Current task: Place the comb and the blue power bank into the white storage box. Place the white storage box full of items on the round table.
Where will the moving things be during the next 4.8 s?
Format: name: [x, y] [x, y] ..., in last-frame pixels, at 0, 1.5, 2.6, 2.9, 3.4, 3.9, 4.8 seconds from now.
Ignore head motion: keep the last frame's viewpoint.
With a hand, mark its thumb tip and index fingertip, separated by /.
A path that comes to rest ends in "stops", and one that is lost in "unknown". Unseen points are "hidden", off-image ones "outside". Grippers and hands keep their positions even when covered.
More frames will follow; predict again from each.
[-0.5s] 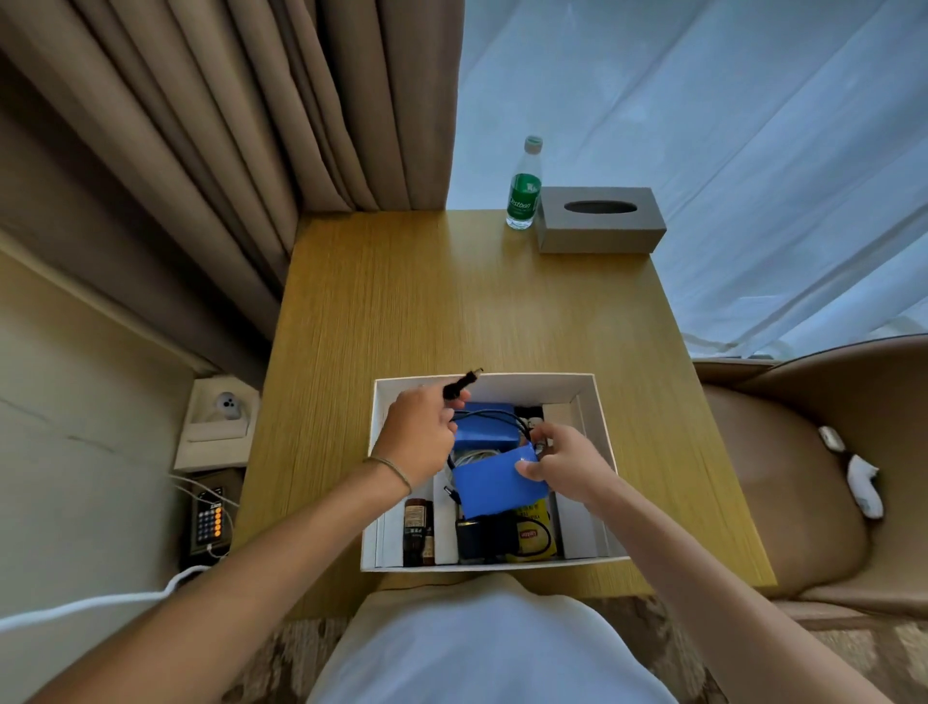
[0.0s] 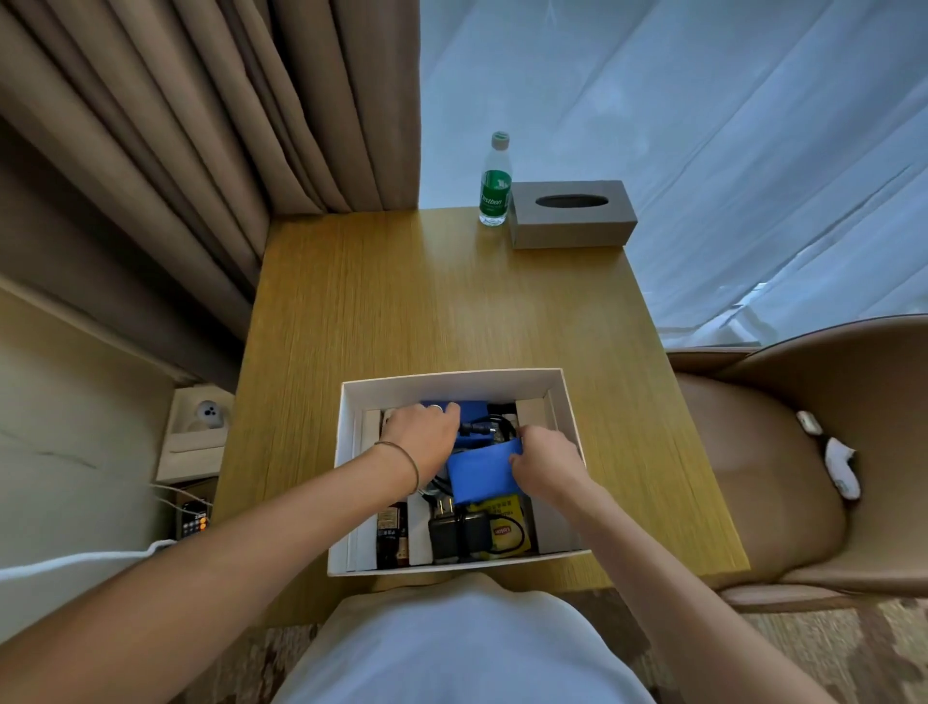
white storage box: [457, 470] [460, 469] [479, 460] [514, 527] outside outside hidden
blue power bank with black cable: [486, 472] [492, 464] [510, 472] [549, 545] outside outside hidden
left hand: [430, 433]/[441, 410] [353, 464]/[324, 507] [367, 403]/[338, 439] [422, 426]/[388, 460] [560, 602]/[502, 627] outside unknown
right hand: [519, 450]/[521, 448] [566, 456]/[586, 488] [607, 494]/[602, 532] [653, 609]/[635, 656] outside unknown

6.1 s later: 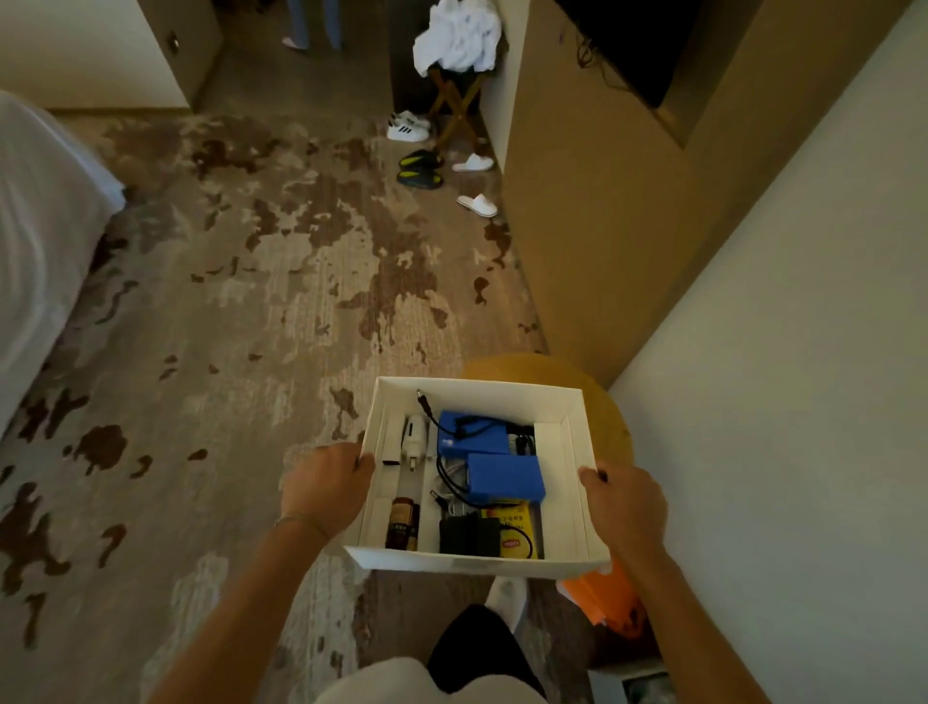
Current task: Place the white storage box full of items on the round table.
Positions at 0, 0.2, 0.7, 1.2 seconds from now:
white storage box: [478, 476] [523, 445] [558, 427] [552, 421]
blue power bank with black cable: [505, 478] [543, 445] [574, 424] [568, 421]
left hand: [362, 452]/[354, 488] [422, 419]/[415, 443] [487, 411]/[479, 424] [487, 405]/[479, 415]
right hand: [587, 468]/[597, 500] [609, 443]/[622, 466] [622, 434]/[633, 445] [612, 437]/[623, 447]

